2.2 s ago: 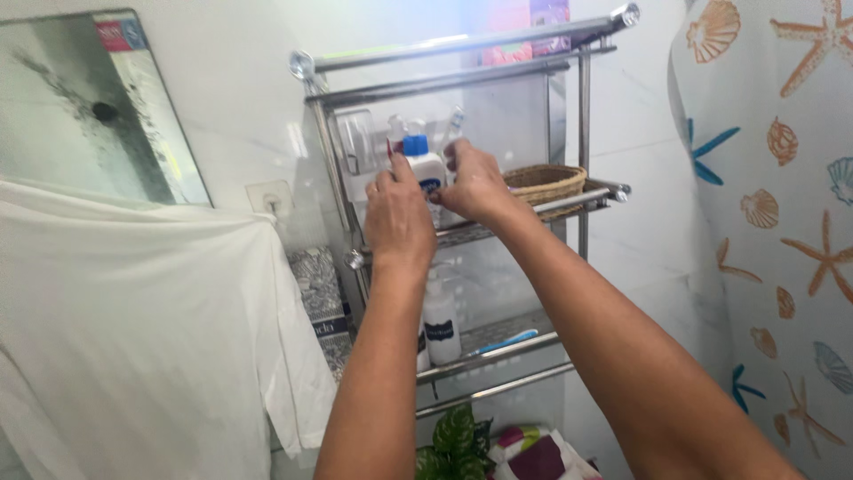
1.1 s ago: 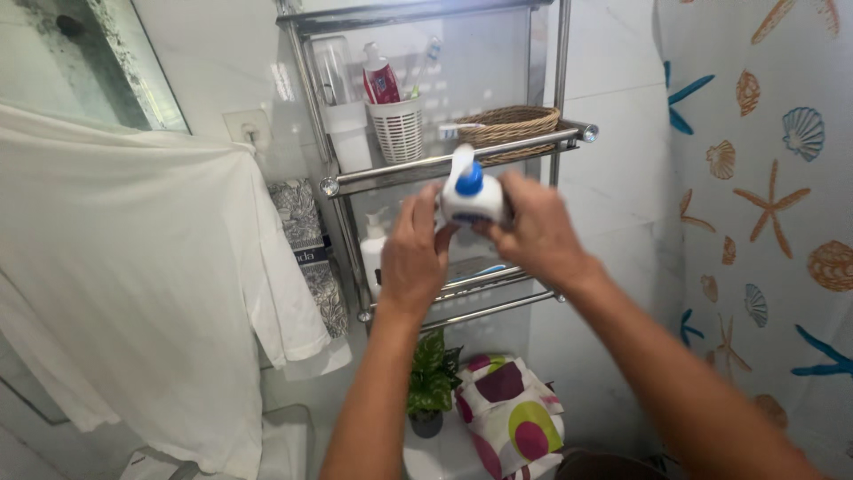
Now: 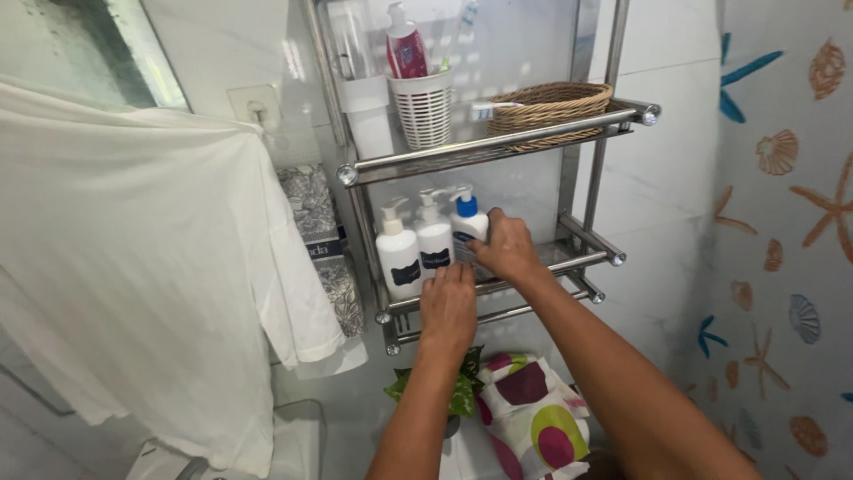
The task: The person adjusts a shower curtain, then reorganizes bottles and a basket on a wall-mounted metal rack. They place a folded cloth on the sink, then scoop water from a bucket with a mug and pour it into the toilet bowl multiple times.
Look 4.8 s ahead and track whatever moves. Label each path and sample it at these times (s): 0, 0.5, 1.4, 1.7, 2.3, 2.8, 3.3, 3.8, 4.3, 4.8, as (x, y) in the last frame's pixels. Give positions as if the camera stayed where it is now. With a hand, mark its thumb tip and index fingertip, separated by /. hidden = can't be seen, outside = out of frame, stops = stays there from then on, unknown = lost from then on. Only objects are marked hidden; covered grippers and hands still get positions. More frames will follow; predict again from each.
woven wicker basket: (549, 115) (549, 115) (558, 113) (560, 77) (605, 213) (547, 225) (543, 234) (542, 238) (534, 247) (534, 247)
left hand: (463, 296)/(467, 267) (482, 287)/(477, 262) (527, 115)/(534, 101) (532, 76)/(544, 59) (589, 211)/(599, 201) (530, 238)/(537, 232) (526, 252)/(530, 251) (524, 255)/(529, 250) (457, 117)/(449, 97) (426, 96)/(422, 84)
right hand: (473, 246)/(492, 228) (475, 252)/(498, 245) (562, 108)/(553, 98) (565, 62)/(568, 53) (624, 224)/(613, 196) (556, 243)/(551, 233) (553, 249)/(543, 242) (558, 249)/(544, 241) (481, 107)/(483, 91) (438, 90)/(439, 73)

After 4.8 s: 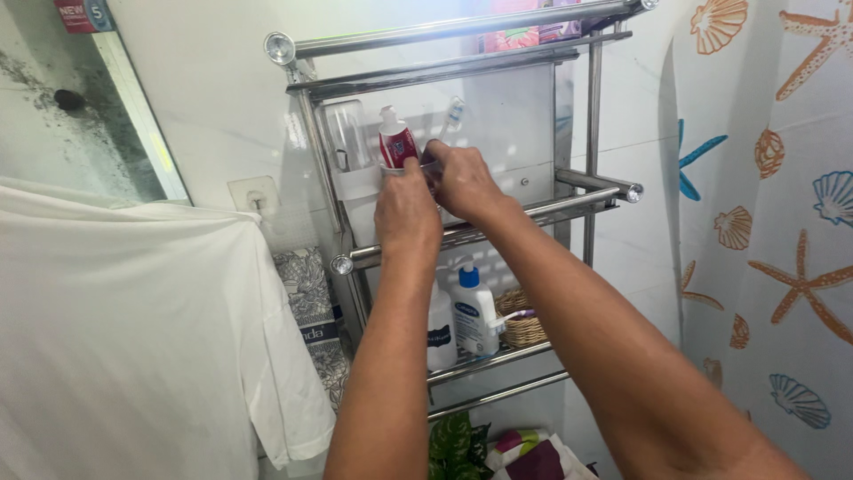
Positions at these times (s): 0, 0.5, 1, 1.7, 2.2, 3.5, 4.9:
white slotted toothbrush cup: (416, 187) (418, 201) (424, 202) hidden hidden (412, 205) (412, 205)
pink bathroom cleaner spray bottle: (512, 27) (512, 27) (512, 27) outside outside outside outside
purple bottle: (560, 20) (560, 20) (560, 20) (560, 20) (560, 20) (560, 20) outside
left hand: (418, 184)/(413, 173) (396, 191)/(396, 183) (397, 162)/(397, 149) (502, 17)/outside (499, 35)/outside (410, 111)/outside (450, 127)/outside
right hand: (428, 177)/(428, 162) (426, 182)/(424, 169) (428, 167)/(428, 159) (478, 7)/outside (463, 6)/outside (378, 18)/(390, 33) (406, 4)/outside

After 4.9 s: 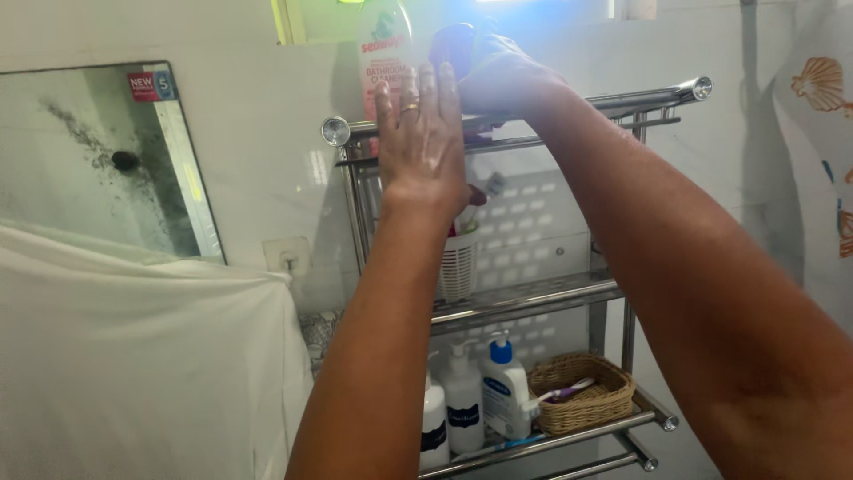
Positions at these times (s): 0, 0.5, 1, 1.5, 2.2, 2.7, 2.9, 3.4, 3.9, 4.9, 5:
left hand: (481, 202)/(438, 60) (464, 190)/(464, 106) (486, 260)/(468, 223) (543, 409)/(549, 333) outside outside outside outside outside outside outside
right hand: (441, 86)/(452, 79) (488, 133)/(496, 124) (529, 227)/(545, 219) (606, 413)/(602, 350) outside outside outside outside outside outside outside

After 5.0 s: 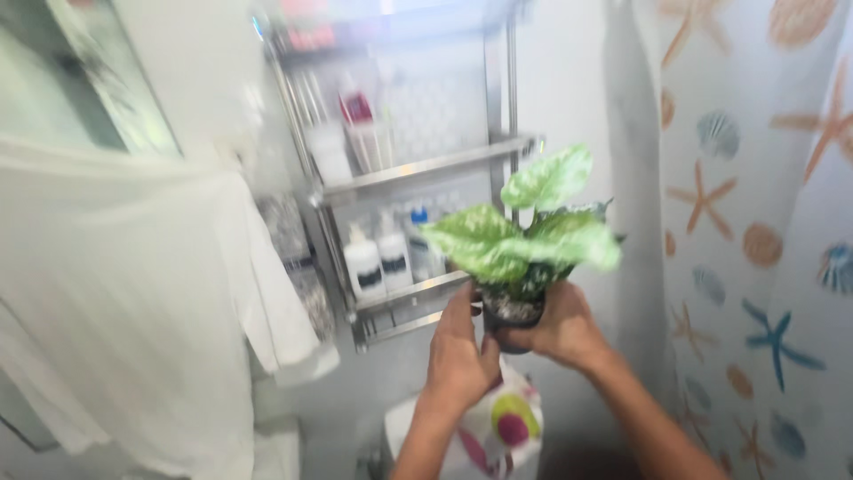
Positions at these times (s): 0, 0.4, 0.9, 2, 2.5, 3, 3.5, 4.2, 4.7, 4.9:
leafy plant in black pot: (520, 260) outside outside outside hidden hidden hidden hidden hidden hidden
folded polka-dot cloth: (504, 424) (504, 424) (504, 424) (504, 424) (504, 424) (504, 424) (504, 424) (504, 424) (503, 367) (505, 380)
left hand: (488, 330)/(470, 276) (498, 107)/(464, 31) outside (444, 13)/outside (443, 52)/outside (469, 202)/(484, 142) (478, 376)/(476, 339) (507, 399)/(480, 364) (509, 396)/(474, 347) (513, 396)/(468, 348)
right hand: (503, 333)/(515, 290) (500, 69)/(531, 4) outside outside outside/(467, 3) (495, 168)/(498, 134) (507, 376)/(509, 347) (509, 377)/(540, 347) (500, 367)/(539, 345) (506, 382)/(507, 371)

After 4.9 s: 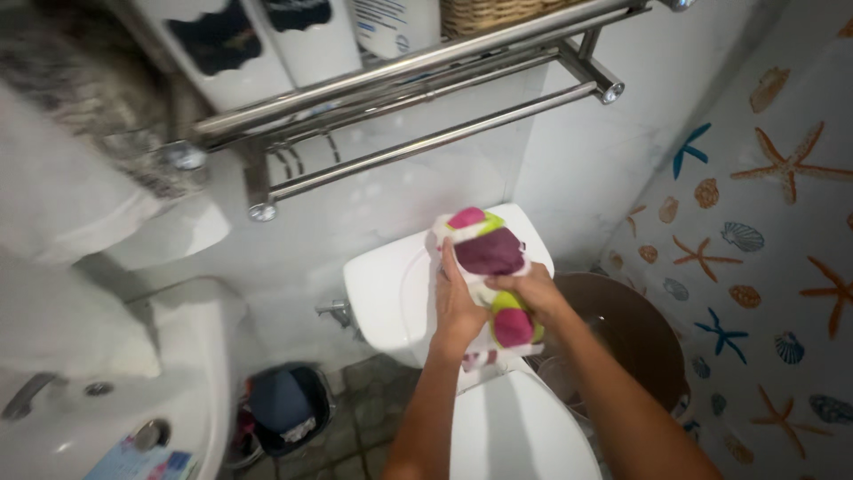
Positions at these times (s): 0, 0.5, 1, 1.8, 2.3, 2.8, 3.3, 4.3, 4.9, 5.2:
folded polka-dot cloth: (488, 280) (424, 417) outside outside outside outside outside outside stops
flat light-blue packet: (140, 463) (140, 463) (140, 463) (140, 463) (140, 463) (140, 463) (140, 463) outside outside outside
left hand: (496, 304)/(442, 240) (459, 331)/(400, 263) (326, 414)/(247, 323) outside (172, 434)/(150, 404) (179, 341)/(158, 322) (129, 325)/(75, 280) outside outside/(159, 475) outside/(157, 451)
right hand: (489, 283)/(490, 266) (467, 324)/(455, 285) (362, 363)/(339, 315) outside (170, 427)/(128, 400) (160, 333)/(131, 316) (146, 295)/(111, 264) outside/(219, 465) outside/(236, 452) (232, 464)/(227, 459)

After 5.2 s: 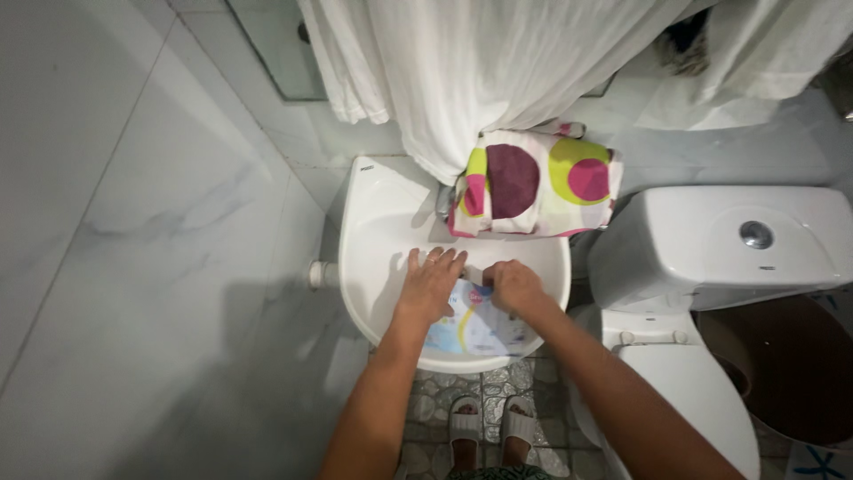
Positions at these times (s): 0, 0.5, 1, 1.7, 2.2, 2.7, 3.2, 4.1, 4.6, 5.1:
flat light-blue packet: (472, 320) (519, 163) (506, 157) (482, 144) (471, 126) (471, 126) (471, 126) (471, 126) (471, 126) hidden
left hand: (449, 313)/(463, 252) (484, 144)/(484, 122) (473, 145)/(477, 114) (501, 184)/(474, 128) (493, 174)/(508, 123) (569, 234)/(607, 209) (697, 449)/(724, 444) (730, 465)/(759, 452) outside/(821, 472) outside
right hand: (494, 288)/(487, 283) (571, 146)/(572, 124) (508, 206)/(519, 156) (497, 186)/(506, 141) (519, 185)/(527, 149) (590, 270)/(593, 266) outside outside outside outside

